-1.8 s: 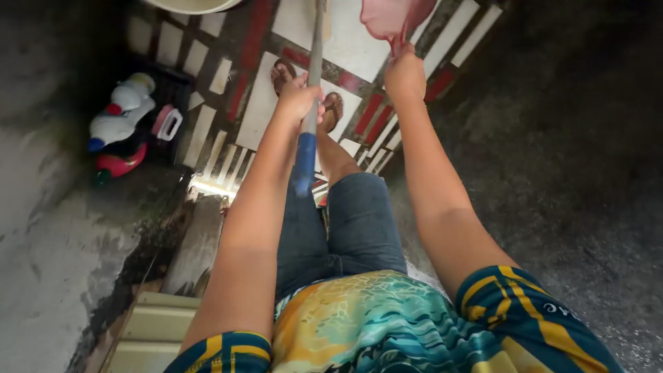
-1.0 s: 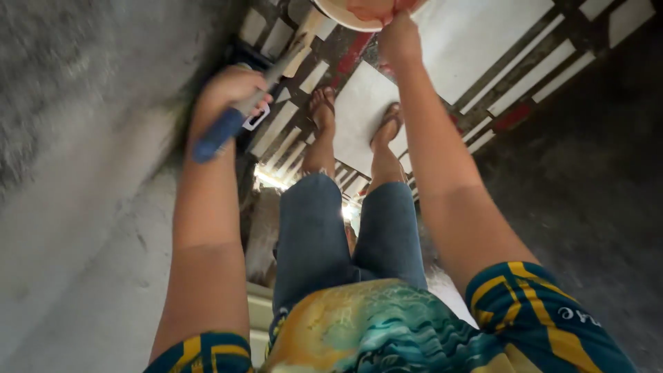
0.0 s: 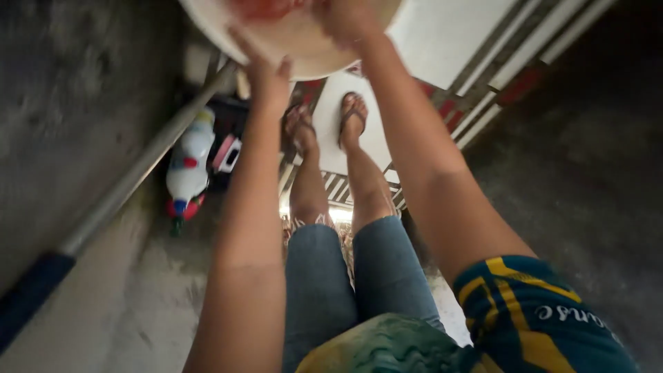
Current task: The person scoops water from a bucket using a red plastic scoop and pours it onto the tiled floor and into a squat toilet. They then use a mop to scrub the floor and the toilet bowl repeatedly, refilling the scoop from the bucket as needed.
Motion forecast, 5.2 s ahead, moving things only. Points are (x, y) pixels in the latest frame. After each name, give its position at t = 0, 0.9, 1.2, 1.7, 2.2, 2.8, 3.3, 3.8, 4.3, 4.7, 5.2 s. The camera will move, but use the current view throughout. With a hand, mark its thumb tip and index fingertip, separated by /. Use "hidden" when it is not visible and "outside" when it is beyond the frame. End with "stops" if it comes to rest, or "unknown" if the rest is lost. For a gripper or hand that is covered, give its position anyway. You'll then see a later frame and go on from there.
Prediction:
red plastic water scoop: (271, 8) (427, 138) (531, 142) (508, 229) (531, 202) (608, 114) outside outside outside outside (591, 142)
left hand: (286, 64)/(228, 31) (388, 135)/(411, 102) (455, 139)/(479, 115) (508, 191)/(519, 178) (553, 173)/(564, 156) (538, 169)/(526, 172) (320, 56)/(326, 61) outside outside/(300, 7) (309, 38)/(313, 60) (470, 197)/(449, 202)
right hand: outside (423, 179)/(415, 176) (500, 180)/(496, 173) (472, 263)/(476, 246) (514, 207)/(521, 205) (548, 192)/(565, 170) (364, 87)/(393, 52) (347, 60)/outside (338, 40)/outside (383, 80)/(429, 1) (431, 228)/(443, 214)

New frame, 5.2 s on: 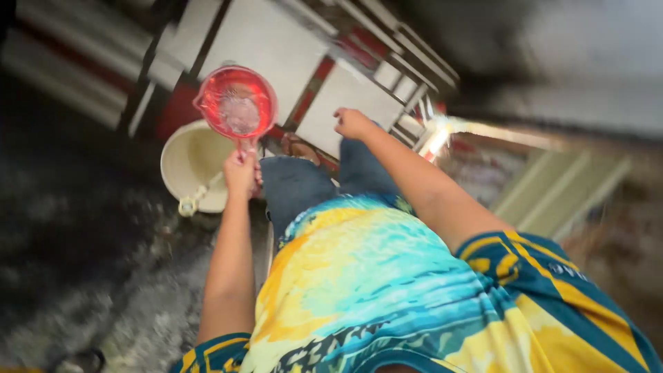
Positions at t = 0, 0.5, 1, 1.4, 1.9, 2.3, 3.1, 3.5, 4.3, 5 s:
red plastic water scoop: (237, 104) (394, 55) (495, 64) (512, 87) (521, 103) (505, 88) (491, 83) (534, 83) (371, 55) (223, 154)
left hand: (253, 153)/(254, 161) (374, 87)/(373, 87) (467, 83)/(460, 88) (491, 97)/(484, 103) (494, 117)/(485, 121) (502, 87)/(497, 88) (486, 75)/(477, 73) (518, 72)/(511, 70) (357, 100)/(348, 102) (248, 169)/(251, 172)
right hand: (336, 131)/(334, 118) (400, 106)/(399, 98) (450, 130)/(449, 127) (451, 143)/(450, 140) (465, 135)/(467, 131) (447, 147)/(446, 144) (462, 129)/(461, 125) (462, 130)/(463, 127) (408, 103)/(408, 97) (270, 141)/(268, 135)

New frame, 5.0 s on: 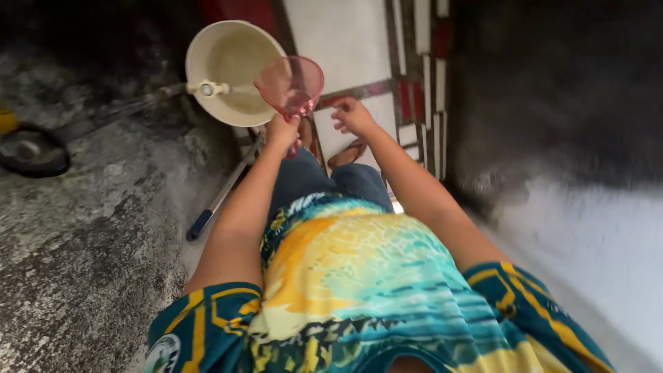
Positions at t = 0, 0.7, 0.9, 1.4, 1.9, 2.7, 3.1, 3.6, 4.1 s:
red plastic water scoop: (290, 87) (257, 84) (267, 70) (247, 74) (247, 56) outside outside (252, 56) (239, 84)
left hand: (298, 116)/(296, 119) (272, 102)/(278, 105) (273, 100)/(277, 97) (251, 100)/(252, 99) (249, 107)/(246, 107) (249, 97)/(247, 96) (251, 96)/(246, 95) (244, 99)/(243, 101) (246, 100)/(241, 99)
right hand: (336, 113)/(335, 107) (271, 99)/(281, 102) (277, 97)/(282, 90) (260, 87)/(261, 91) (281, 76)/(279, 75) outside outside (265, 76)/(267, 64) (265, 94)/(258, 88)

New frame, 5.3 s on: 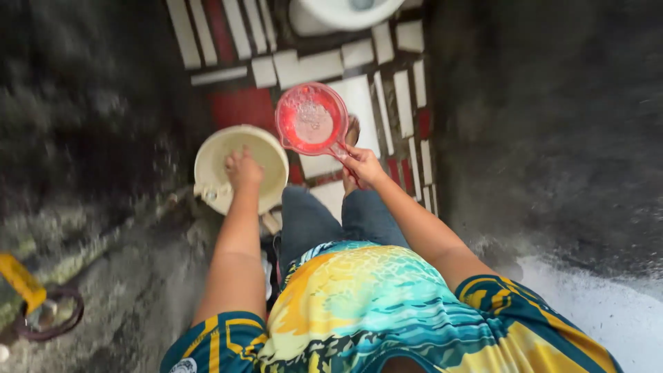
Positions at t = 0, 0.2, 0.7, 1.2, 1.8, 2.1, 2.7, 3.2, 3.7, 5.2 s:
red plastic water scoop: (313, 120) (351, 73) outside outside outside outside outside outside outside (234, 110)
left hand: (261, 167)/(243, 143) (301, 121)/(284, 102) (329, 56)/(317, 48) outside outside outside (306, 2)/(299, 1) outside outside (331, 233)/(331, 233)
right hand: (342, 155)/(336, 146) (379, 118)/(374, 102) (396, 26)/(394, 30) outside outside outside/(428, 8) outside outside outside (290, 111)/(282, 108)

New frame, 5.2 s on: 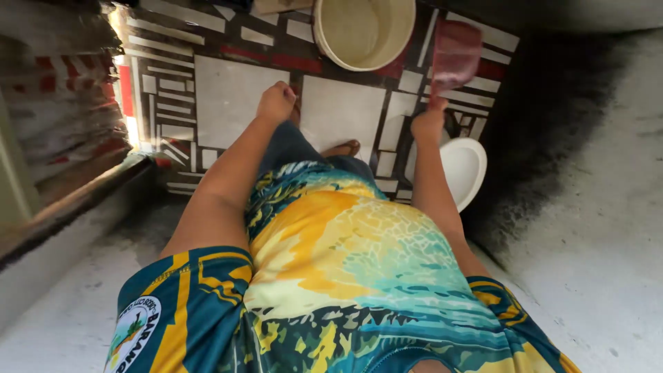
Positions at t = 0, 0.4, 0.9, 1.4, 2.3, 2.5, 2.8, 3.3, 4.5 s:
red plastic water scoop: (455, 56) (367, 43) (369, 21) (341, 18) (312, 70) (280, 101) (239, 144) (195, 179) (191, 203)
long-handled scrub mop with blue grip: (282, 4) (282, 4) hidden hidden (287, 113) (273, 139) (264, 159) (262, 178) (249, 192)
left hand: (292, 93)/(290, 93) (302, 58)/(301, 69) (339, 55)/(316, 30) outside (296, 117)/(285, 118) (288, 148)/(275, 149) (295, 173)/(281, 175) (298, 196)/(287, 197) (272, 205)/(262, 207)
right hand: (425, 105)/(430, 99) (372, 76)/(371, 75) (369, 55)/(373, 48) (363, 40)/(367, 51) (357, 82)/(354, 82) (324, 101)/(321, 99) (276, 135)/(280, 137) (226, 169)/(225, 165) (195, 196)/(197, 192)

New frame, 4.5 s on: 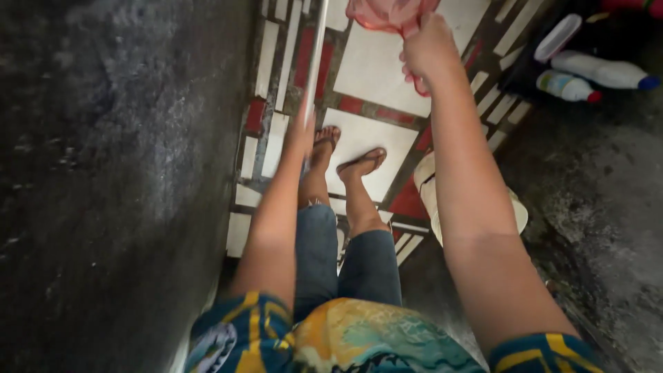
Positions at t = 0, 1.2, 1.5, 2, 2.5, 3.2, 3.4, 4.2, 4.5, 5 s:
red plastic water scoop: (392, 15) (446, 54) (456, 61) (489, 176) (472, 241) (473, 209) stops
long-handled scrub mop with blue grip: (315, 57) (338, 40) (350, 117) (408, 146) (417, 167) (443, 184) (417, 216) (350, 148) (345, 179) (341, 161)
left hand: (312, 119)/(305, 95) (324, 104)/(321, 81) (337, 157)/(337, 135) (383, 190)/(387, 169) (391, 216)/(387, 196) (427, 209)/(420, 197) (413, 260)/(412, 238) (360, 199)/(349, 194) (358, 224)/(349, 218) (353, 204)/(344, 197)

